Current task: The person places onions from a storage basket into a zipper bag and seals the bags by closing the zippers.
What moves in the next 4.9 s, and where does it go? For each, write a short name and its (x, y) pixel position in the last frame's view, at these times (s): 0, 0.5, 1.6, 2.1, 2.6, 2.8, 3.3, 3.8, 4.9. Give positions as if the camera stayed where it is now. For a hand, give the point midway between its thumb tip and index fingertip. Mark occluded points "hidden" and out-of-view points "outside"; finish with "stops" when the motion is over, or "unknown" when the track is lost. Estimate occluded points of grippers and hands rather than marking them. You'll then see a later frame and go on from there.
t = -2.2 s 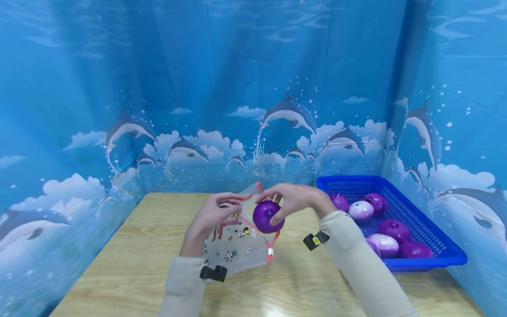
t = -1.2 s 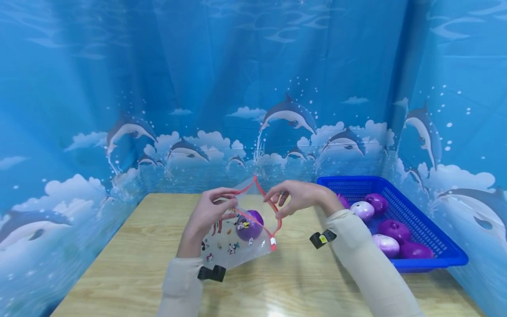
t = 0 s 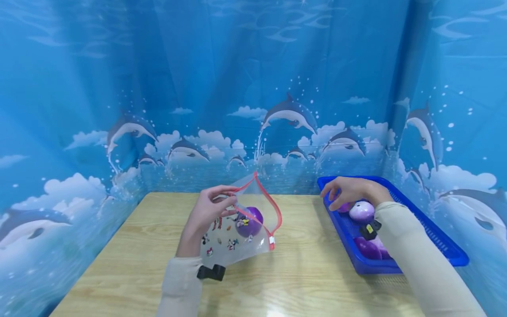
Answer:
dark purple onion: (368, 248) (368, 248) (369, 248) (362, 230) (358, 216) (354, 213) (333, 211) (306, 206) (270, 206)
right hand: (324, 205) (350, 224) (354, 240) (354, 223) (352, 207) (348, 204) (329, 203) (301, 199) (266, 200)

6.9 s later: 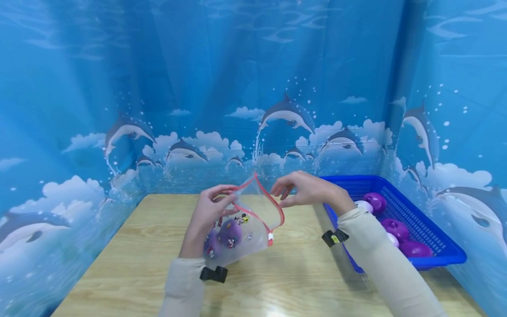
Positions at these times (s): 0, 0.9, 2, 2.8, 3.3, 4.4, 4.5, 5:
right hand: (274, 201) (288, 202) (318, 199) (335, 198) (339, 197) (339, 201) stops

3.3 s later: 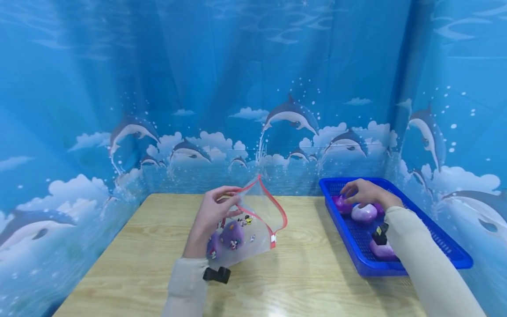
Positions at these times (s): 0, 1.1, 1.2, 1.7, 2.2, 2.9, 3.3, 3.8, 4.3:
magenta purple onion: (343, 204) (342, 203) (342, 203) (342, 202) (341, 203) (344, 198) (345, 193) (338, 188) (324, 188)
right hand: (343, 199) (343, 202) (342, 202) (339, 204) (339, 206) (343, 197) (344, 191) (336, 186) (322, 186)

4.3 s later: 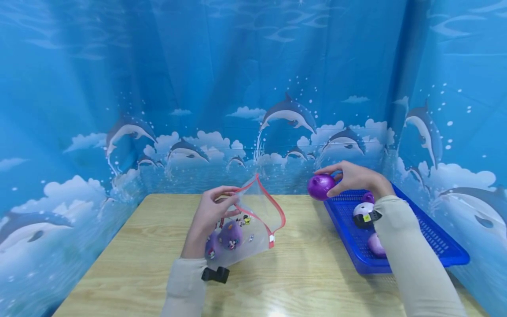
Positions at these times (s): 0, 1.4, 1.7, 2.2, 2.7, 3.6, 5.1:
magenta purple onion: (322, 187) (291, 192) (285, 194) (275, 200) (271, 202) (268, 206) (265, 212)
right hand: (319, 185) (292, 191) (285, 195) (274, 201) (270, 204) (266, 208) (264, 214)

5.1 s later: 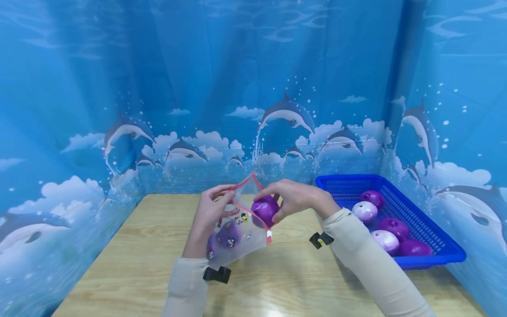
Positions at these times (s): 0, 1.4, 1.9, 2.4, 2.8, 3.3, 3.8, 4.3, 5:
magenta purple onion: (265, 211) (264, 213) (265, 213) (264, 214) (257, 217) (247, 221) stops
right hand: (263, 213) (263, 214) (263, 214) (262, 214) (264, 211) (274, 201) (304, 199) (340, 200) (361, 212)

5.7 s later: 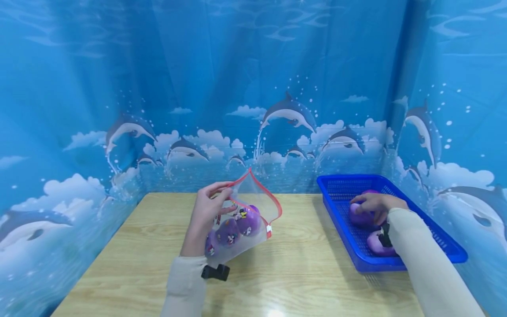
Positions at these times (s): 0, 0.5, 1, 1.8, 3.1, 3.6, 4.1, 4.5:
pale lilac onion: (362, 214) (362, 219) (361, 220) (356, 210) (322, 190) (306, 193) (294, 194) (286, 197)
right hand: (353, 208) (353, 211) (356, 215) (353, 206) (320, 185) (304, 189) (292, 192) (283, 193)

